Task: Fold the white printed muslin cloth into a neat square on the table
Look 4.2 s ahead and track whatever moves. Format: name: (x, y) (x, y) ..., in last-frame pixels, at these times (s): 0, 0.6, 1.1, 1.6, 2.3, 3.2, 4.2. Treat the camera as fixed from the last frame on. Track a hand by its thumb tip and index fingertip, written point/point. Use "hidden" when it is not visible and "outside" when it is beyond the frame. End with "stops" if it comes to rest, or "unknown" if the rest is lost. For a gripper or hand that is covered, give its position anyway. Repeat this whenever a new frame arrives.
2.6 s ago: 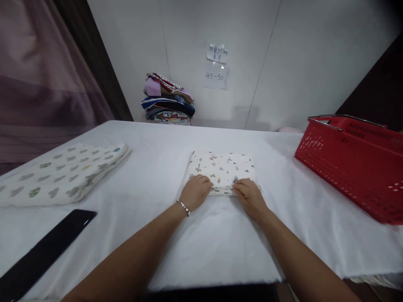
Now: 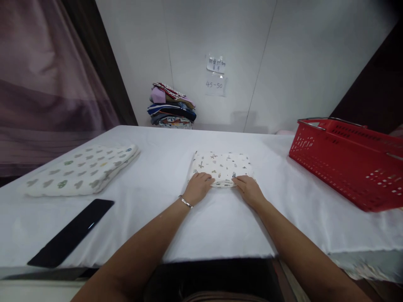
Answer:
left hand: (211, 185)/(215, 182) (197, 186)/(205, 181) (204, 186)/(210, 180) (189, 175)/(192, 177) (190, 183)/(190, 180) (191, 182)/(191, 180) (187, 182)/(190, 180)
right hand: (237, 184)/(231, 180) (246, 189)/(239, 181) (228, 188)/(221, 177) (226, 190)/(217, 182) (227, 191)/(217, 181) unknown

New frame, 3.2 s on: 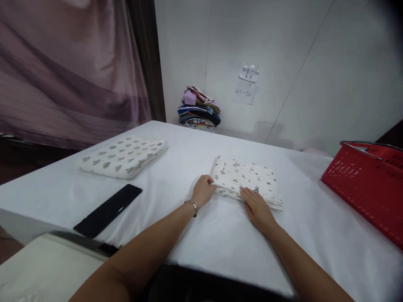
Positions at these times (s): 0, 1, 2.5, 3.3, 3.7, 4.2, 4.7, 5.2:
left hand: (212, 187)/(213, 184) (209, 185)/(212, 184) (227, 196)/(233, 187) (227, 197)/(234, 186) unknown

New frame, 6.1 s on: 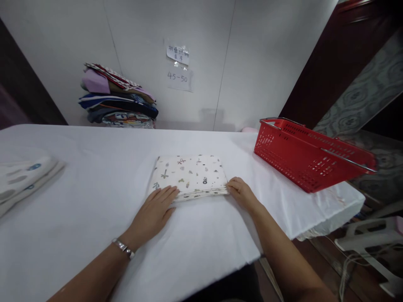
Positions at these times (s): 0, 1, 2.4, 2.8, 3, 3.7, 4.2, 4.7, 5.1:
right hand: (229, 187)/(225, 189) (225, 182)/(232, 190) (225, 185)/(231, 190) (226, 184)/(231, 188) (226, 183)/(232, 188) (223, 189)/(230, 194) (224, 179)/(230, 183) (222, 185)/(227, 191) (222, 184)/(227, 190)

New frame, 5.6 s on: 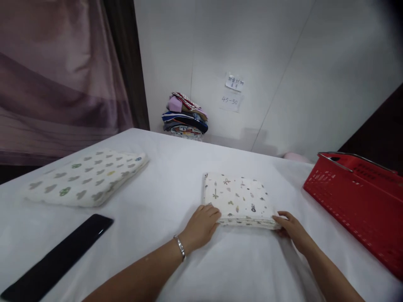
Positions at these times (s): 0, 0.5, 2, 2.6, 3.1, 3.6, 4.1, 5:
left hand: (217, 222)/(222, 220) (217, 221)/(219, 223) (232, 223)/(233, 205) (208, 174)/(205, 178) (211, 172)/(207, 170) (228, 188)/(222, 177) (229, 194)/(224, 183) (231, 195)/(226, 184)
right hand: (273, 214)/(276, 214) (274, 216)/(278, 210) (250, 198)/(253, 189) (250, 198)/(252, 189) (250, 198)/(251, 189) (249, 197)/(251, 188) (245, 182)/(249, 174) (252, 202)/(252, 193)

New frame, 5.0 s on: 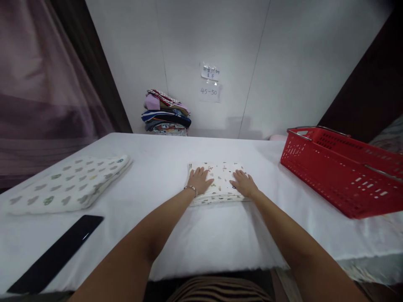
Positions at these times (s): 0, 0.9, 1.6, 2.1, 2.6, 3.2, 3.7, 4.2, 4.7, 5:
white muslin cloth with small prints: (218, 181) (218, 181) (221, 183) (222, 186) (226, 184) (223, 182) (222, 180) stops
left hand: (212, 179)/(208, 171) (206, 186)/(204, 180) (195, 189)/(189, 178) (199, 193)/(199, 185) (191, 177)/(191, 170) (190, 172)/(193, 169) (215, 186)/(217, 179) (229, 201)/(233, 189) stops
right hand: (232, 182)/(233, 175) (222, 193)/(220, 185) (244, 187)/(249, 176) (238, 181)/(237, 174) (209, 214)/(204, 199) (205, 214)/(203, 198) (214, 221)/(207, 213) (265, 183)/(264, 179) (260, 186)/(257, 183) (260, 187)/(258, 183)

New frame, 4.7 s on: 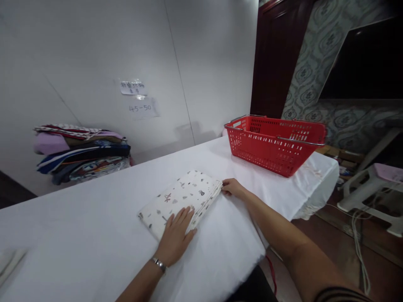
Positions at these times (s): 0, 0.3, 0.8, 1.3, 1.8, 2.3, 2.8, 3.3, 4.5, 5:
left hand: (193, 229)/(195, 210) (193, 229)/(195, 210) (193, 229)/(194, 209) (193, 229)/(194, 210) (215, 206)/(213, 190) (219, 189)/(217, 180) (220, 190)/(218, 181) (221, 191)/(217, 181) (220, 188)/(217, 185) (218, 188)/(216, 189)

